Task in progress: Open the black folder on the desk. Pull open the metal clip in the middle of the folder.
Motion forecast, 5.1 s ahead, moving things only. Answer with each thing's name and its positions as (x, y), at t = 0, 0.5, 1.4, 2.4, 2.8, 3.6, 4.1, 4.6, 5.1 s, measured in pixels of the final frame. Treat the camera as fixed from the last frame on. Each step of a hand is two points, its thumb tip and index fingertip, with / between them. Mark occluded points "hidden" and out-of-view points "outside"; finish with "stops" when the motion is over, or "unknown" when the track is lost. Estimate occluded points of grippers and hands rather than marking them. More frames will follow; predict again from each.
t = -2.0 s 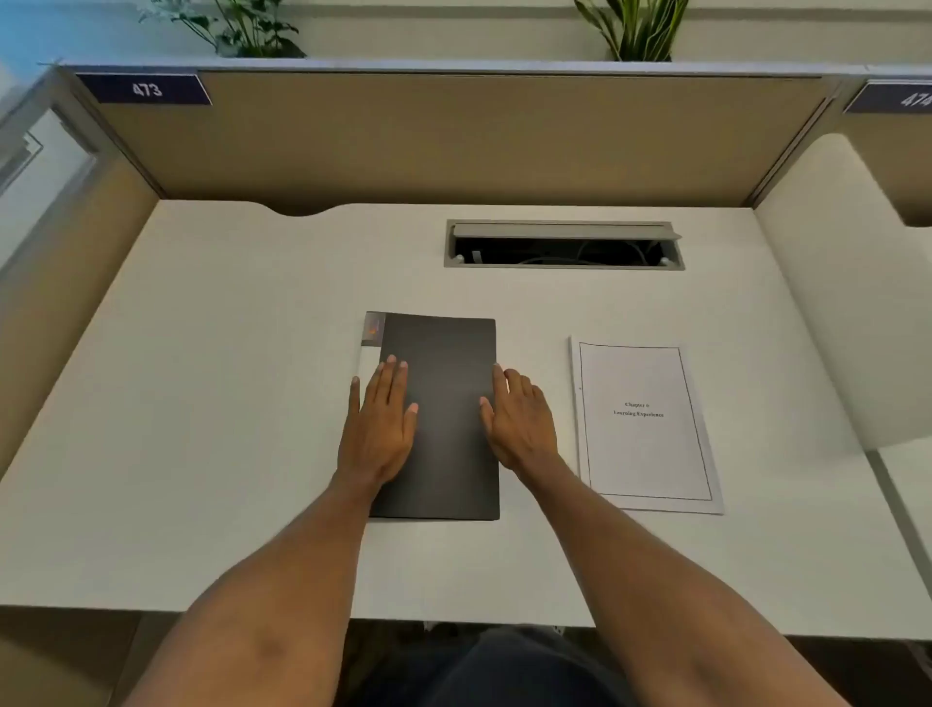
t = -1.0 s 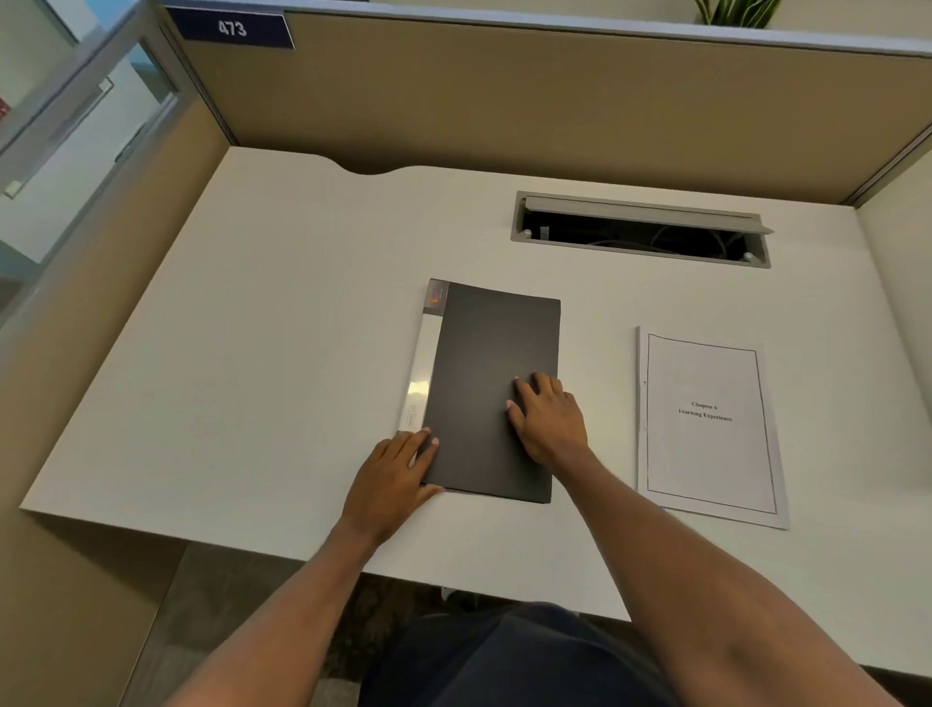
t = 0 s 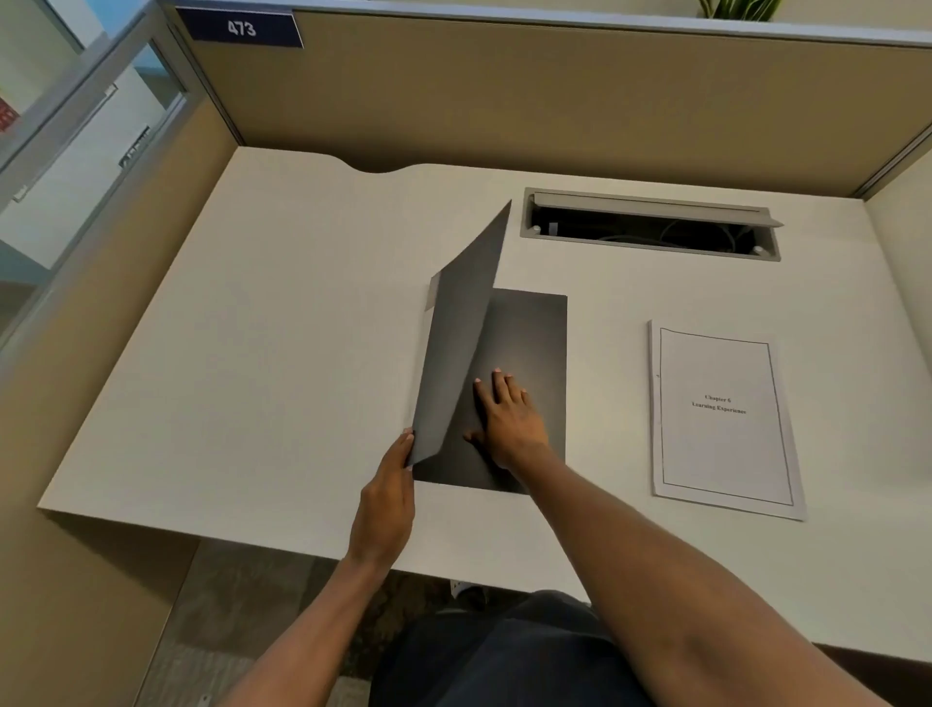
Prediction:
black folder: (481, 376) (415, 378) stops
left hand: (410, 465)/(407, 433) (364, 457)/(359, 461) (391, 436)/(337, 403) (451, 422)/(403, 370) (444, 415)/(403, 369) (452, 419)/(403, 369) (447, 415)/(398, 363) (452, 422)/(404, 368) (454, 420)/(404, 368)
right hand: (466, 430)/(483, 374) (468, 433)/(480, 376) (469, 436)/(481, 380) (442, 398)/(472, 371) (424, 389)/(477, 360) (428, 385)/(469, 362) (432, 346)/(429, 341) (445, 329)/(436, 328) (444, 325)/(441, 325)

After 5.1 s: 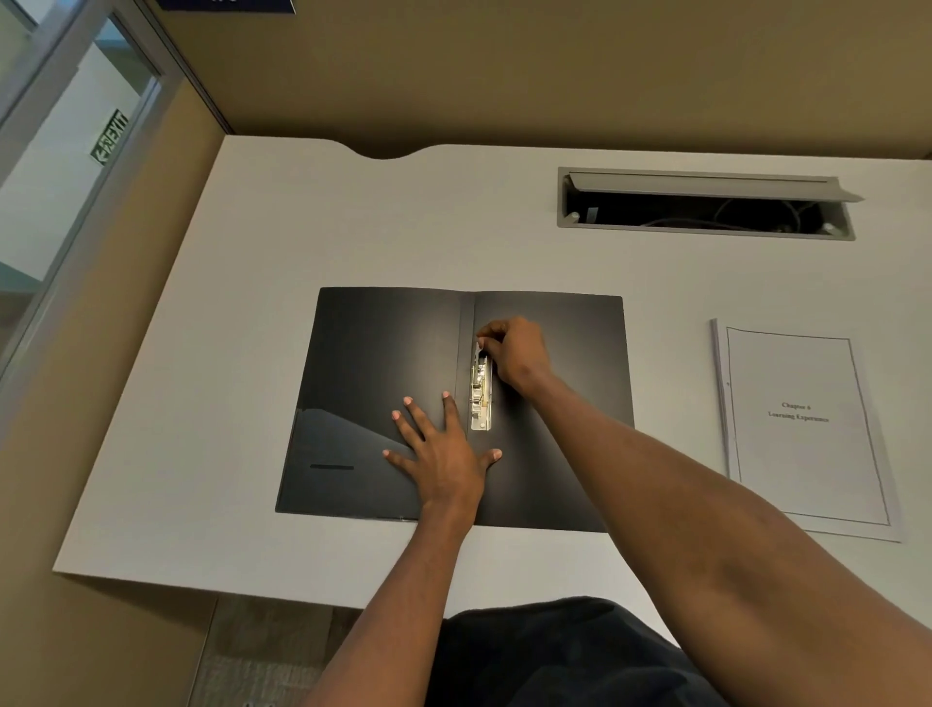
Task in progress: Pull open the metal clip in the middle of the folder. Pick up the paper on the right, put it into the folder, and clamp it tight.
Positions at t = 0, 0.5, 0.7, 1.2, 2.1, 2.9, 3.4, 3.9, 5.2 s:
white printed paper stack: (799, 423) (799, 423) (799, 423) (799, 423) (799, 423) (800, 424) (800, 426) (807, 423) (594, 404)
left hand: (503, 447)/(443, 391) (496, 431)/(463, 388) (539, 419)/(510, 376) (699, 425)/(664, 387) (769, 429)/(726, 419) (726, 418)/(737, 410) (734, 431)/(722, 422) (725, 427)/(720, 418) (467, 379)/(461, 359)
right hand: (484, 341)/(480, 338) (527, 357)/(532, 333) (579, 367)/(588, 341) (810, 407)/(823, 386) (852, 438)/(884, 410) (847, 445)/(874, 413) (848, 448)/(879, 413) (887, 428)/(897, 451) (659, 411)/(654, 409)

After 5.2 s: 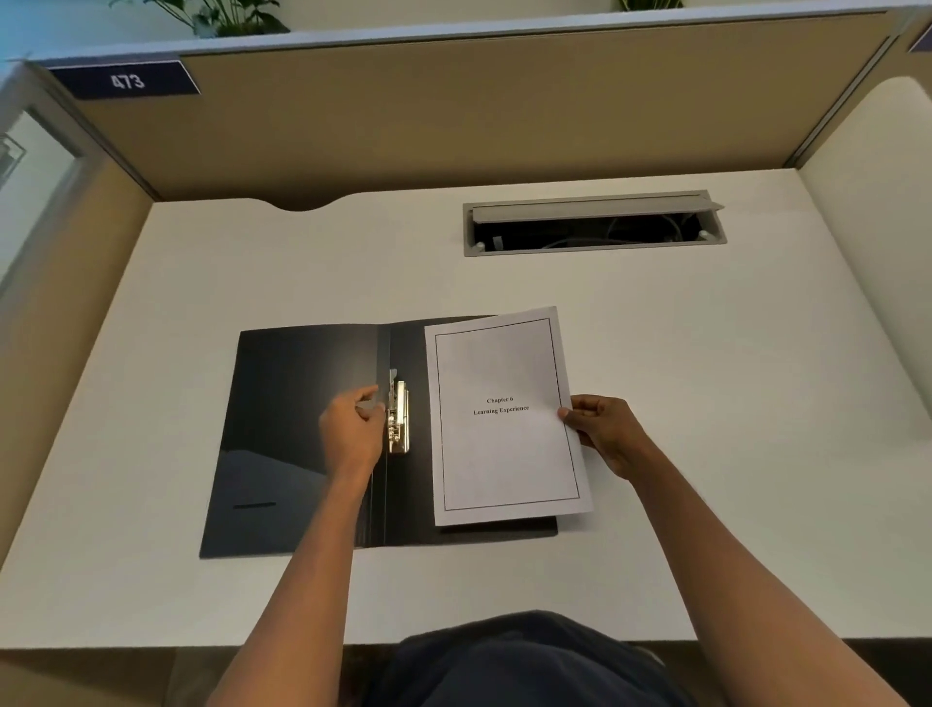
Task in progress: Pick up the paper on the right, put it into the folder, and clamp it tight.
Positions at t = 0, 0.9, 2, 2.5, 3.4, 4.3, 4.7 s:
white printed paper stack: (502, 415) (467, 419) stops
left hand: (375, 405)/(370, 387) (390, 453)/(370, 397) (398, 346)/(399, 333) (400, 345)/(404, 332) (427, 342)/(449, 332) stops
right hand: (559, 415)/(556, 414) (516, 416)/(522, 414) (525, 422)/(530, 416) (526, 429)/(535, 412) (470, 531)/(461, 527) (505, 420)/(528, 397) (495, 433)/(521, 390)

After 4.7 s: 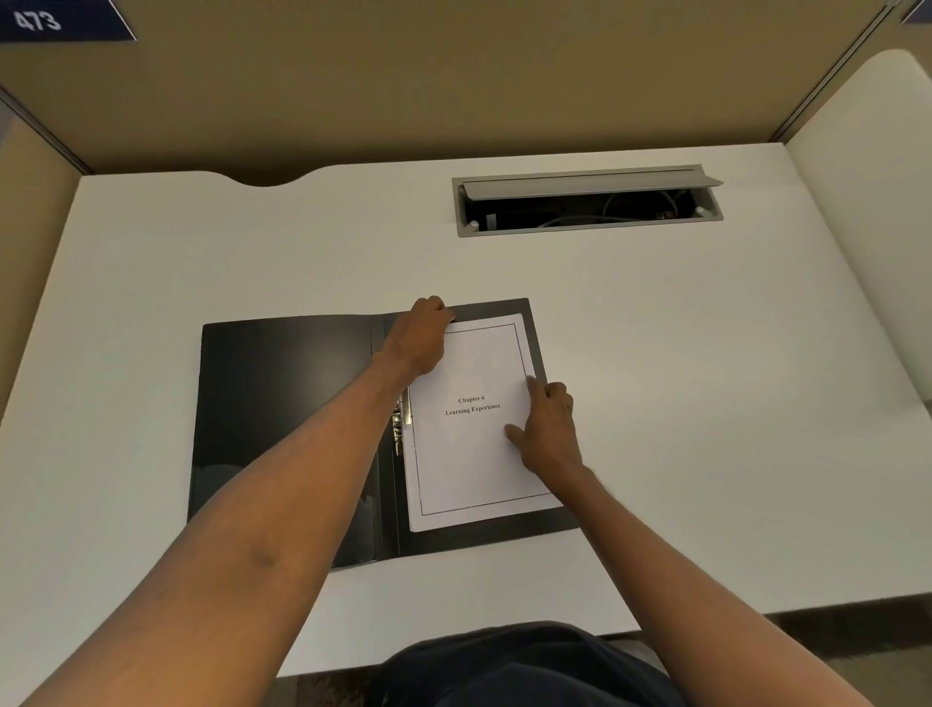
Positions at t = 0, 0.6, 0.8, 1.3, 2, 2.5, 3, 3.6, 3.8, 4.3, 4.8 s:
left hand: (427, 330)/(445, 315) (393, 350)/(391, 366) (392, 359)/(388, 371) (393, 363)/(393, 373) (390, 412)/(391, 412) (398, 435)/(389, 444) (404, 444)/(390, 459) (404, 445)/(390, 459) (403, 444)/(390, 458) (400, 446)/(392, 457) (382, 446)/(382, 450)

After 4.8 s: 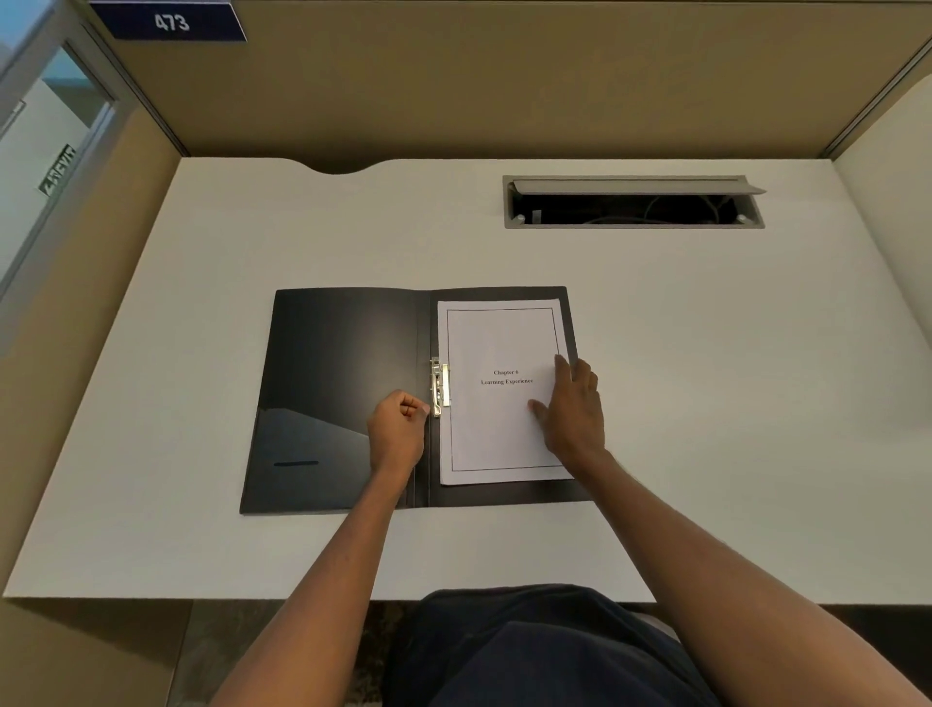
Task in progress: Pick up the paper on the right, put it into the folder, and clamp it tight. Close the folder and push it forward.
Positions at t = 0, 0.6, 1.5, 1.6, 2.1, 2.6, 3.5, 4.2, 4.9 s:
black folder: (421, 395) (421, 395) (440, 391) (455, 391) (497, 388) (517, 391) (511, 395) (510, 396) (504, 386)
left hand: (422, 405)/(421, 409) (292, 386)/(257, 378) (329, 300)/(338, 307) (357, 294)/(366, 295) (474, 359)/(477, 316) (510, 414)/(500, 360) (508, 417)/(498, 366) (470, 401)/(419, 367) (441, 381)/(429, 362)
right hand: (535, 405)/(563, 363) (454, 468)/(469, 418) (450, 411)/(462, 378) (429, 365)/(443, 332) (522, 342)/(515, 302) (570, 397)/(584, 369) (521, 433)/(542, 385) (553, 425)/(580, 403) (548, 393)/(580, 367)

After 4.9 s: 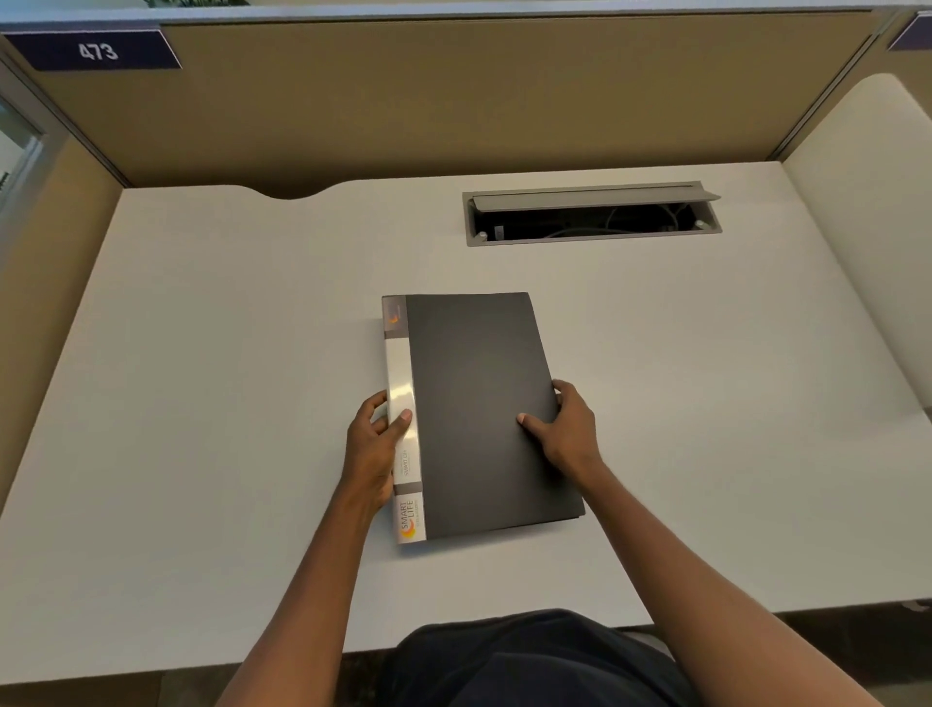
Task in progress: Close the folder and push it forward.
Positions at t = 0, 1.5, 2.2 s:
black folder: (475, 413) (389, 265) (395, 259)
left hand: (409, 413)/(396, 394) (339, 259)/(323, 262) (353, 306)/(329, 290)
right hand: (520, 417)/(550, 387) (426, 270)/(455, 259) (438, 314)/(459, 289)

